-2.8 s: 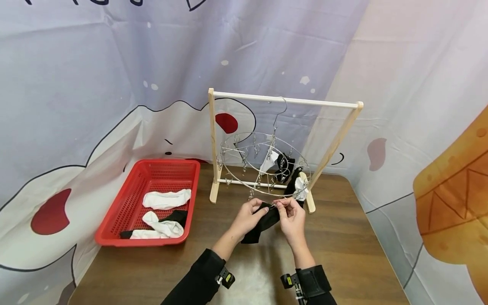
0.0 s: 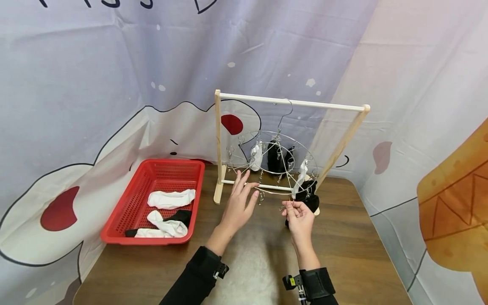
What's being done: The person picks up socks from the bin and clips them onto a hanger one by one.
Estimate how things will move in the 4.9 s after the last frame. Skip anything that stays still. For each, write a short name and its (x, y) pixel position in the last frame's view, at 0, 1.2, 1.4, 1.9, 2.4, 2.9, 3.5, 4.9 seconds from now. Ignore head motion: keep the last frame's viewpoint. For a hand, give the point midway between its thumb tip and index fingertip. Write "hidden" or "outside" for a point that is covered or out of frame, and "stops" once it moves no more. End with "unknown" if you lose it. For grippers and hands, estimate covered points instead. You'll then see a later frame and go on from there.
white sock: (167, 225) (168, 227) (168, 227) (181, 206) (204, 200) (261, 225) (266, 224) (291, 217)

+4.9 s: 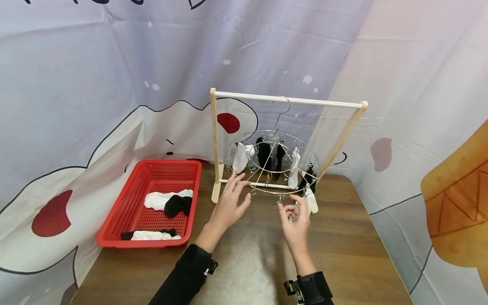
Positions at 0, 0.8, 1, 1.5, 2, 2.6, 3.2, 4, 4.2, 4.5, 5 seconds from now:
black sock: (178, 205) (178, 205) (178, 205) (178, 205) (185, 205) (183, 206) (183, 207) (172, 211) (198, 202) (236, 227) (272, 225)
left hand: (250, 190) (258, 198) (256, 196) (227, 182) (185, 206) (180, 209) (182, 206) (184, 203) (205, 194) (246, 208) (272, 213)
right hand: (290, 202) (285, 202) (286, 205) (284, 207) (285, 208) (287, 208) (286, 208) (286, 209) (285, 209) stops

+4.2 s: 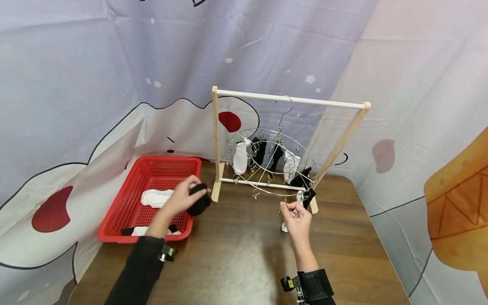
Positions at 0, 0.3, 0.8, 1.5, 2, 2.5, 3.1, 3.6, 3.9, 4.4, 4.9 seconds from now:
black sock: (198, 201) (236, 227) (273, 225) (278, 220) (295, 223) (297, 207) stops
left hand: (205, 192) (246, 208) (272, 213) (250, 200) (239, 178) (251, 189) (258, 194) (261, 197) (260, 197) (246, 184) (185, 179)
right hand: (285, 209) (283, 209) (281, 208) (288, 205) (302, 203) (308, 201) (294, 205) (291, 202) (289, 204) (285, 204) (285, 208)

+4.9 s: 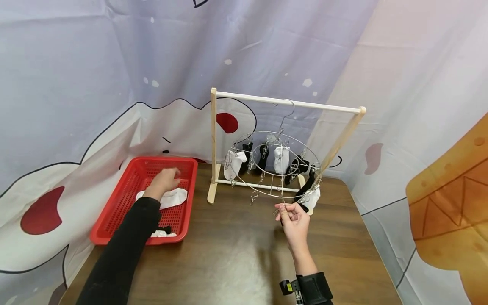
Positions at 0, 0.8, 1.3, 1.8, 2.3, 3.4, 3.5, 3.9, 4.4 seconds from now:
white sock: (168, 198) (167, 208) (175, 196) (241, 224) (262, 224) (274, 217) (278, 221) stops
left hand: (182, 180) (176, 204) (187, 170) (243, 206) (267, 212) (248, 181) (247, 178) (253, 188) (268, 196)
right hand: (282, 210) (281, 209) (282, 209) (279, 209) (274, 209) (288, 203) (292, 202) (287, 207) (269, 197)

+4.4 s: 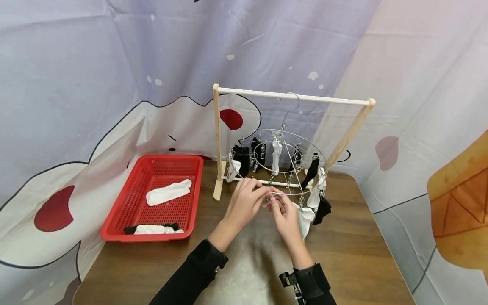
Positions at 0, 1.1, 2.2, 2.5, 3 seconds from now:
left hand: (272, 193) (270, 187) (266, 187) (246, 173) unknown

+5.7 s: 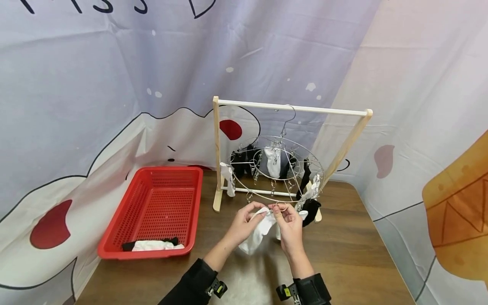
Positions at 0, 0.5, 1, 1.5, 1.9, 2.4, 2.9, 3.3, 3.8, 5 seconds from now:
white sock: (258, 231) (287, 236) (288, 210) (297, 217) stops
black sock: (129, 247) (129, 247) (129, 247) (129, 247) (129, 247) (129, 247) (147, 243) (171, 226) (187, 213) (261, 236)
left hand: (268, 214) (249, 187) (263, 195) (273, 198) (262, 195) unknown
right hand: (276, 210) (292, 209) (289, 212) (278, 206) (278, 207) (275, 208) stops

